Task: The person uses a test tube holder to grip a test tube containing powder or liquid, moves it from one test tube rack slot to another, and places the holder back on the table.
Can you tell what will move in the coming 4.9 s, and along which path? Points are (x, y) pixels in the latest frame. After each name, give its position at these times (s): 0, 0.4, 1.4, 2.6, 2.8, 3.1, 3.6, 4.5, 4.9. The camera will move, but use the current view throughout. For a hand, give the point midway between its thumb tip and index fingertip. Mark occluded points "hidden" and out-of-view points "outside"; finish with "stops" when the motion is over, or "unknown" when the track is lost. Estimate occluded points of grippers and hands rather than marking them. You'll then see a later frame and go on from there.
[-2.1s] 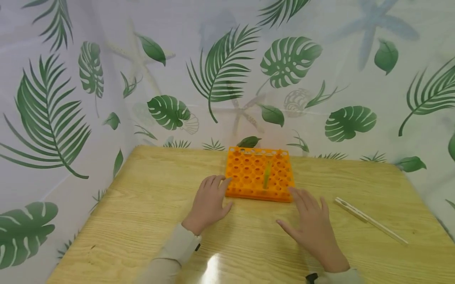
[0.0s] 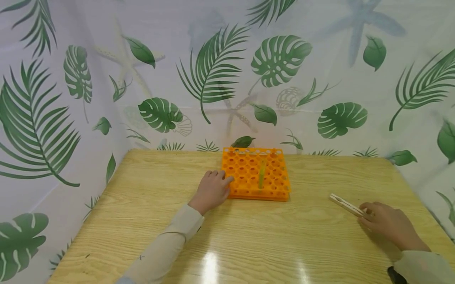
wooden test tube holder: (357, 211) (357, 211) (355, 209) (358, 173) (353, 167) (347, 157) (339, 145) (298, 135) (284, 140)
right hand: (354, 209) (353, 210) (355, 208) (357, 174) (353, 167) (350, 158) (349, 155) (317, 145) (306, 148)

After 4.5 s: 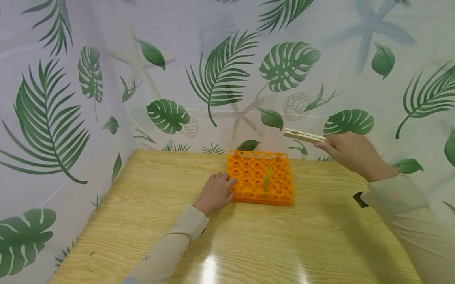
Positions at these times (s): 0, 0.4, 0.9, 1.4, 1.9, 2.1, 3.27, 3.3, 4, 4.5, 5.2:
wooden test tube holder: (314, 139) (302, 143) (295, 151) (291, 156) (291, 160) (291, 161) (288, 164) (288, 164) (288, 167) (286, 170) (285, 177)
right hand: (324, 150) (312, 153) (306, 159) (303, 163) (301, 166) (301, 167) (299, 170) (299, 170) (297, 173) (296, 176) (294, 181)

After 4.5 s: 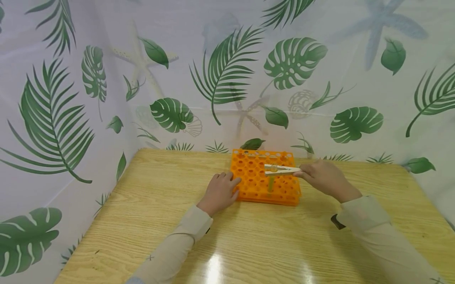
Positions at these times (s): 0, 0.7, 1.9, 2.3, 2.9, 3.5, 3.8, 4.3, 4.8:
wooden test tube holder: (291, 170) (290, 176) (290, 181) stops
right hand: (302, 175) (299, 181) (299, 186) stops

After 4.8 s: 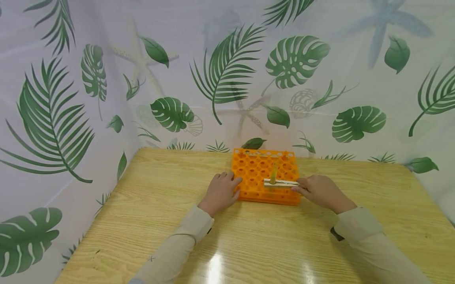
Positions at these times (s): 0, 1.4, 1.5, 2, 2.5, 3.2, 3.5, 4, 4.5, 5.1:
wooden test tube holder: (291, 184) (293, 177) (293, 177) (295, 171) (292, 166) (285, 158) (282, 153) (280, 150) (277, 149) (276, 150)
test tube with yellow contents: (274, 176) (275, 172) (275, 171) (277, 166) (274, 161) (268, 152) (265, 148) (264, 144) (261, 142) (260, 144)
right hand: (299, 188) (302, 182) (302, 181) (305, 176) (302, 172) (295, 164) (291, 160) (289, 156) (287, 155) (285, 155)

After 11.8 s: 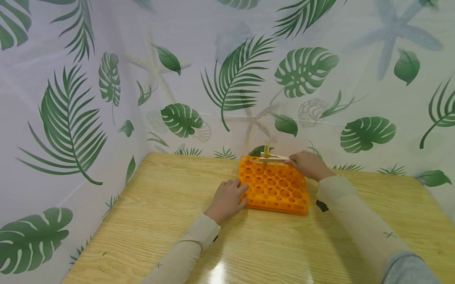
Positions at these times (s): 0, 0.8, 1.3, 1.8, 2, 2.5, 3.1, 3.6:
wooden test tube holder: (283, 159) (283, 154) (284, 151) (284, 148) (285, 147) (285, 143) (285, 139) (288, 137)
right hand: (291, 164) (293, 160) (294, 158) (293, 155) (293, 154) (292, 150) (292, 147) (293, 144)

